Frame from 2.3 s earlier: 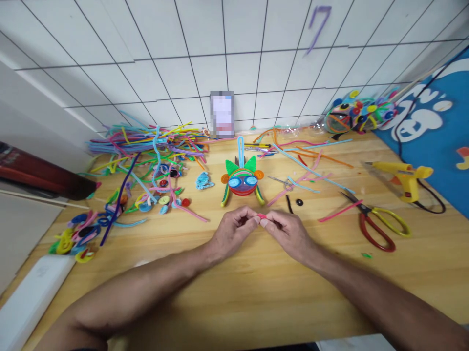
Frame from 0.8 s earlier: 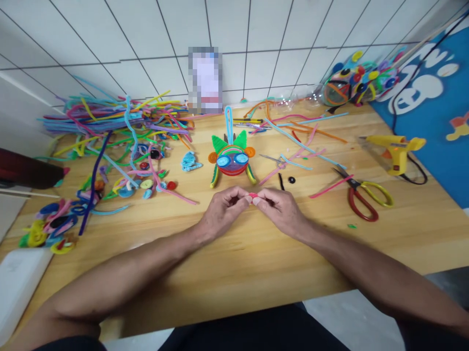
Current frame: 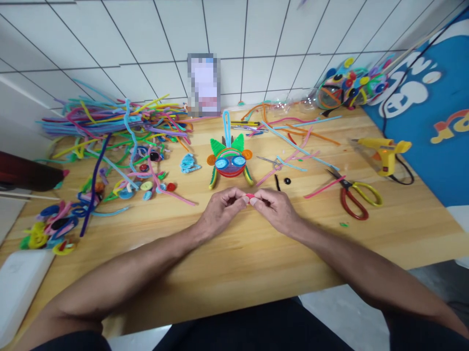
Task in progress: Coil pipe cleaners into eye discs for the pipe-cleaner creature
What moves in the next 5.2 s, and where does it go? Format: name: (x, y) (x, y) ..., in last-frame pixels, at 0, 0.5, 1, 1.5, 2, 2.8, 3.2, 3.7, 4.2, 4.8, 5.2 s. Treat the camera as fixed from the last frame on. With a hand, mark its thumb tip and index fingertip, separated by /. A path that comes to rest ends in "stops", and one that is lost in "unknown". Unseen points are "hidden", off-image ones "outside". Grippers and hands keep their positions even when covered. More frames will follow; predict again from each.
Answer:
coiled pink pipe-cleaner disc: (250, 196) (250, 197) (250, 196) (240, 191) (249, 193) (254, 201) (261, 222) (247, 210) (249, 211) (248, 210) (245, 209)
right hand: (251, 199)/(256, 209) (251, 199)/(256, 209) (251, 199)/(257, 209) (242, 198)/(245, 206) (250, 196)/(254, 207) (259, 202)/(257, 209) (266, 222)/(259, 222) (252, 216)/(249, 208) (252, 212)/(247, 210) (251, 211)/(248, 208) (251, 205)/(251, 210)

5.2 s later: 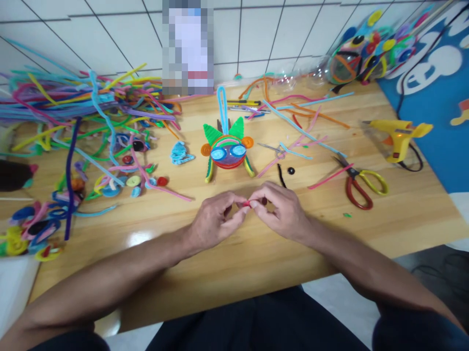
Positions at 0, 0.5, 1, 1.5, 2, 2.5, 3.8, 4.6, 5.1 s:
yellow hot glue gun: (398, 134) (398, 134) (398, 134) (398, 134) (395, 130) (360, 131) (281, 185) stops
left hand: (244, 209)/(247, 204) (228, 191)/(228, 192) (230, 228)/(238, 215) (240, 237)/(247, 209) (243, 243)/(246, 209) stops
right hand: (253, 200)/(253, 206) (256, 195)/(253, 198) (251, 205)/(246, 202) (402, 181)/(401, 179) (380, 146)/(390, 146) (324, 156)/(343, 154) (284, 192)/(287, 191) stops

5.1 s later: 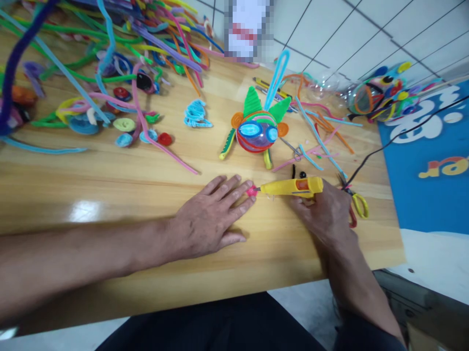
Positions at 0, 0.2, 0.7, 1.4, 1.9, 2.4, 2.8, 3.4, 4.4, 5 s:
yellow hot glue gun: (297, 186) (338, 186) (401, 170) (380, 175) stops
small round black button: (303, 175) (303, 175) (303, 175) (303, 175) (303, 176) (271, 188) (254, 190) stops
right hand: (296, 193)/(302, 195) (307, 190)/(312, 190) (385, 174)/(386, 180) (336, 185)/(337, 180) (303, 178)/(300, 174) (274, 189)/(271, 186) (256, 192)/(253, 188) (258, 194)/(255, 187) (257, 193)/(255, 190) (277, 188)/(270, 185)

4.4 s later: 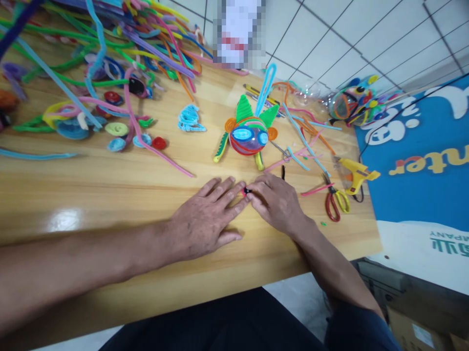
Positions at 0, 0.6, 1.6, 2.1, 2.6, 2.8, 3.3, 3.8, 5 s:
coiled pink pipe-cleaner disc: (245, 193) (248, 194) (249, 195) (250, 194) (251, 194) (252, 193) (247, 179) (243, 175) (242, 174)
small round black button: (247, 191) (249, 192) (250, 194) (252, 192) (253, 192) (253, 192) (249, 178) (245, 173) (244, 173)
left hand: (242, 234)/(248, 199) (240, 233)/(247, 201) (237, 220)/(242, 207) (237, 220)/(241, 204) (237, 219)/(241, 204) (237, 218)/(241, 204) (234, 212)/(241, 208) (236, 213)/(238, 213) (237, 215)/(236, 214)
right hand: (251, 193)/(248, 191) (269, 188)/(263, 185) (250, 196)/(244, 191) (249, 198)/(247, 190) (250, 196)/(247, 191) (250, 196)/(248, 193) (249, 179)/(247, 173) (243, 177)/(243, 173) (244, 175)/(240, 172)

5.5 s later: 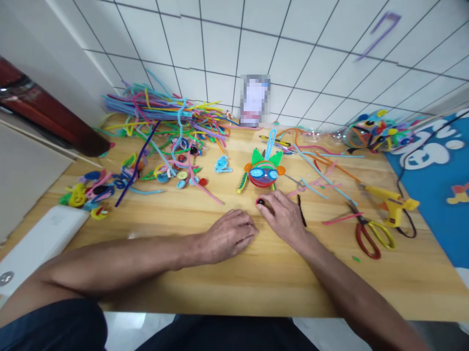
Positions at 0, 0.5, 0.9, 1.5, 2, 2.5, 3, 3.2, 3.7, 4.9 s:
short pink pipe cleaner: (341, 218) (341, 218) (341, 218) (340, 222) (310, 223) (260, 230) (256, 226) (256, 224) (255, 221) (250, 225)
left hand: (253, 235)/(257, 234) (258, 241)/(257, 242) (261, 262)/(247, 259) (260, 255)/(241, 257) (262, 240)/(252, 246) (259, 234)/(254, 234) (248, 224)/(243, 228) (248, 224)/(242, 227) (249, 224)/(248, 221) (245, 225)/(245, 227)
right hand: (261, 204)/(259, 201) (264, 212)/(259, 209) (268, 222)/(268, 228) (352, 219)/(344, 215) (320, 225)/(310, 226) (267, 230)/(269, 236) (261, 224)/(262, 231) (260, 223)/(261, 230) (263, 221)/(262, 228) (260, 226)/(259, 233)

